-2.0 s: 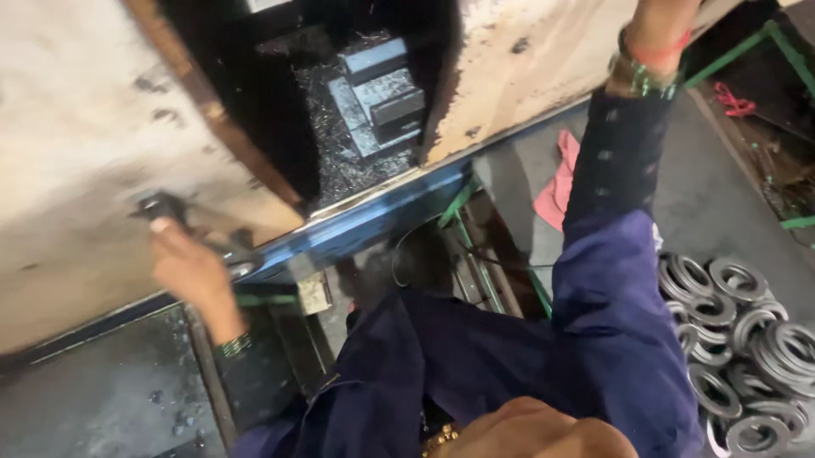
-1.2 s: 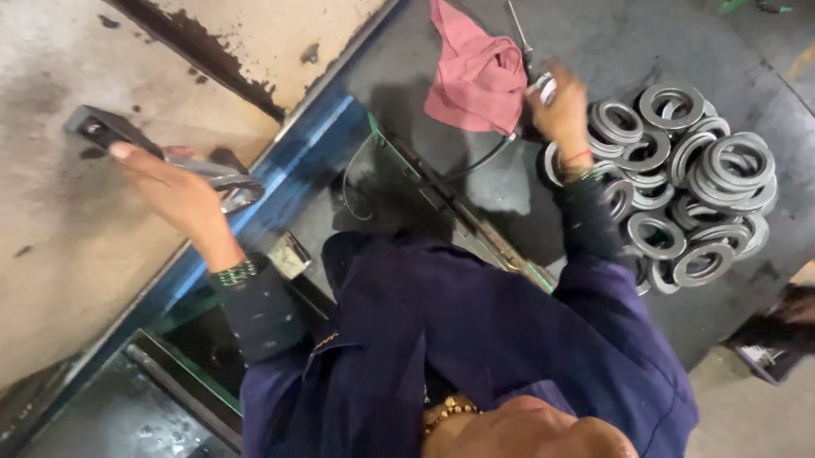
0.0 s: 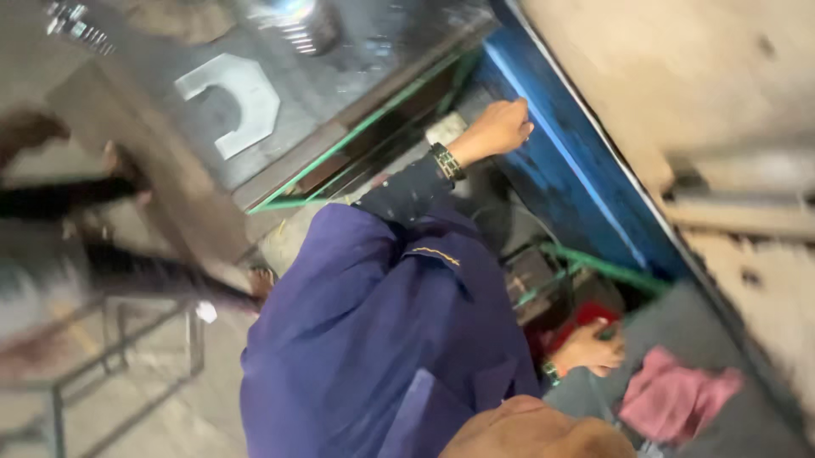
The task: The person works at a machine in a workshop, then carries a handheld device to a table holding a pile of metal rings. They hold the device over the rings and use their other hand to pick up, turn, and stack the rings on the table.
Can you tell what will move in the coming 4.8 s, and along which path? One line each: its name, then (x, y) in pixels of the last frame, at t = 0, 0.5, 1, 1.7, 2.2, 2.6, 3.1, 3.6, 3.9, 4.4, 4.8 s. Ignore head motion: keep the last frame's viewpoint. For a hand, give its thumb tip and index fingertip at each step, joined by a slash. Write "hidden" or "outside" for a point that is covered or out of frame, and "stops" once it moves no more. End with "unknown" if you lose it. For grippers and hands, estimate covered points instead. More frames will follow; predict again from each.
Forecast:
shiny polished metal ring: (287, 8) outside outside outside outside stops
left hand: (538, 121)/(523, 112) outside (321, 20)/outside (327, 15)/outside (310, 23)/outside (246, 12)/outside (216, 23)/(178, 7) (235, 19)/(207, 7) (232, 19)/(203, 6) (155, 91)/(159, 106) (162, 106)/(191, 111)
right hand: (617, 306)/(635, 314) (573, 180)/(588, 174) (535, 170)/(547, 163) (533, 198)/(544, 193) (518, 192)/(528, 185) (494, 158)/(505, 151) (457, 128)/(467, 118) (462, 126)/(472, 116) (465, 131)/(473, 122) (431, 93)/(444, 66) (408, 75)/(411, 48)

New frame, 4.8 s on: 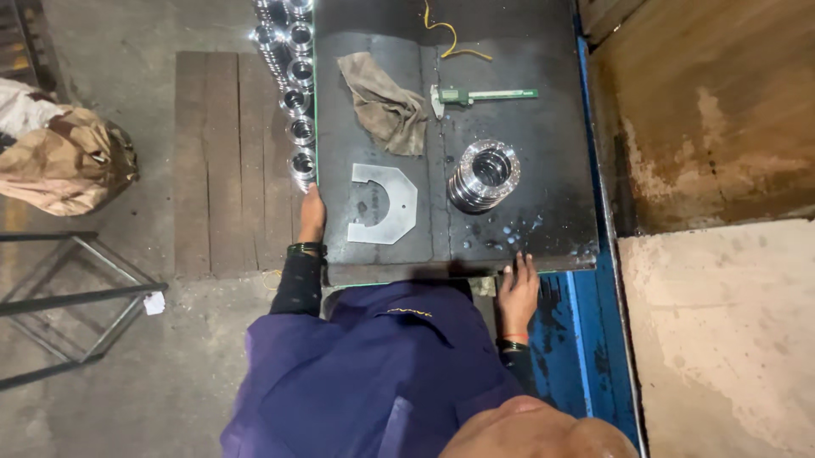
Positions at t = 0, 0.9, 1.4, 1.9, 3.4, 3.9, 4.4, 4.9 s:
left hand: (311, 168)/(321, 177) (312, 173)/(317, 185) (317, 176)/(320, 185) (317, 175)/(322, 184) (313, 173)/(319, 182) (310, 170)/(318, 180) (312, 144)/(297, 140) (540, 223)/(541, 188)
right hand: (506, 265)/(520, 249) (513, 266)/(521, 248) (513, 268)/(522, 251) (514, 266)/(522, 248) (512, 268)/(521, 247) (511, 265)/(520, 245) (502, 300)/(508, 285) outside

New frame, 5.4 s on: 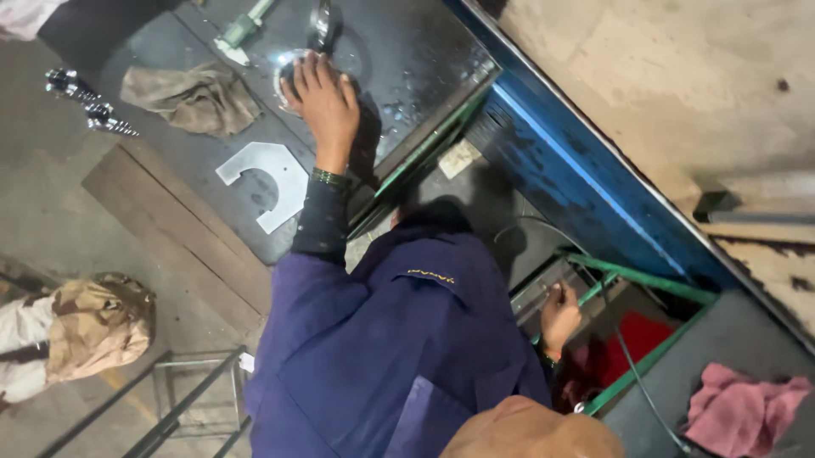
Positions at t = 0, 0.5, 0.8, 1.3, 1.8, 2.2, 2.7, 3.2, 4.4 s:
beige sliding machine door: (688, 95) (688, 95) (688, 95) (688, 95) (688, 95) (688, 95) (688, 95) (688, 95) (662, 79)
shiny polished metal ring: (325, 23) (295, 40) (288, 44) (297, 39) (303, 72) (301, 71) (297, 74) hidden hidden
left hand: (342, 72)/(318, 49) (300, 5)/outside (290, 77)/(297, 59) (291, 55)/(291, 33) (309, 110)/(306, 82) (331, 120)/(313, 84) (311, 111)/(310, 91) (534, 140)/(533, 94) outside/(809, 145)
right hand: (558, 284)/(562, 278) (504, 216)/(508, 207) (500, 224)/(503, 214) (485, 217)/(489, 209) (488, 212)/(492, 203) (486, 207)/(489, 199) (505, 238)/(510, 232) (549, 331)/(557, 328) outside

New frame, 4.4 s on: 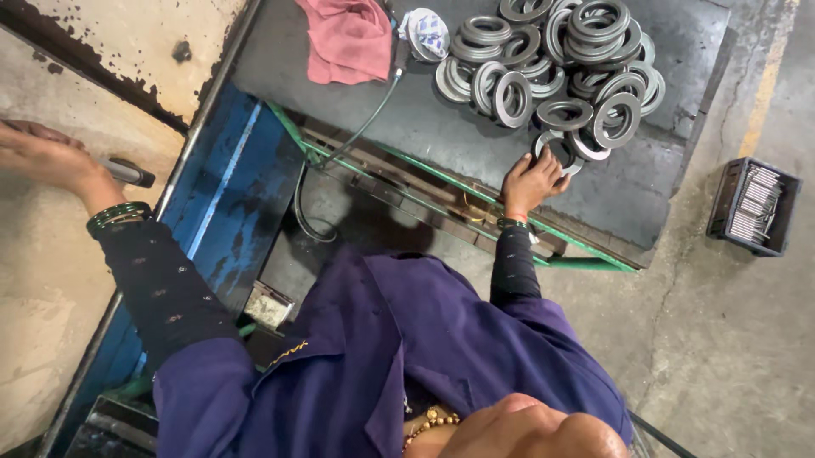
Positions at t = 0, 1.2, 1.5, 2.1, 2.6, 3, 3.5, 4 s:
beige sliding machine door: (57, 210) (64, 223) (63, 224) (62, 211) (64, 221) (43, 225) (56, 223) (36, 219)
left hand: outside/(6, 115) outside/(17, 117) outside/(21, 114) outside/(33, 116) stops
right hand: (527, 151)/(548, 140) (526, 151)/(550, 136) (527, 150)/(549, 135) (527, 148)/(550, 133) (527, 148)/(550, 132) (526, 148)/(549, 132) (591, 120)/(566, 79) (706, 54)/(662, 20)

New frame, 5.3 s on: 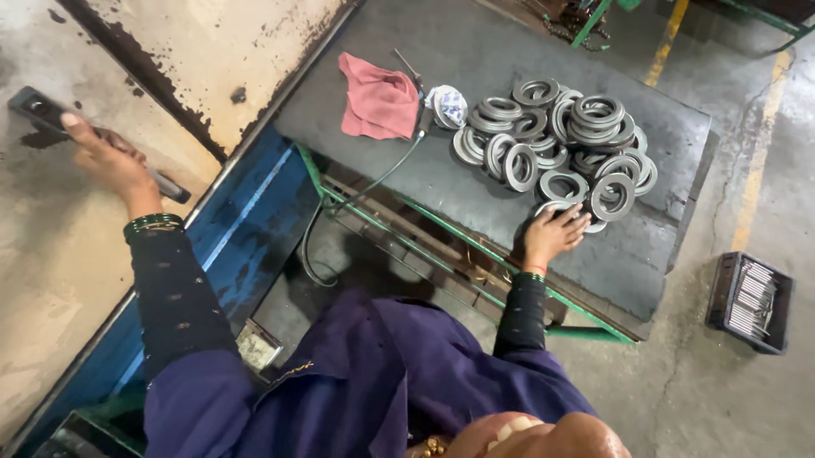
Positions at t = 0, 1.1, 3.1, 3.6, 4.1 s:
beige sliding machine door: (76, 216) (97, 224) hidden hidden (101, 225)
left hand: (46, 100)/(99, 133) (41, 119)/(95, 149) unknown
right hand: (554, 199)/(591, 195) (532, 205)/(581, 203) (532, 207)/(578, 199) unknown

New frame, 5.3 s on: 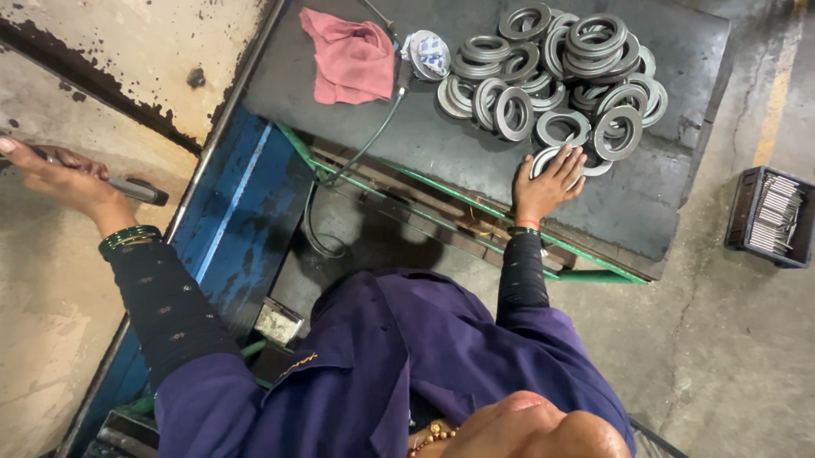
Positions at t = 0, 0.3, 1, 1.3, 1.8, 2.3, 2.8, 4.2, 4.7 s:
beige sliding machine door: (64, 242) (73, 229) (75, 230) (70, 230) (72, 234) (71, 241) stops

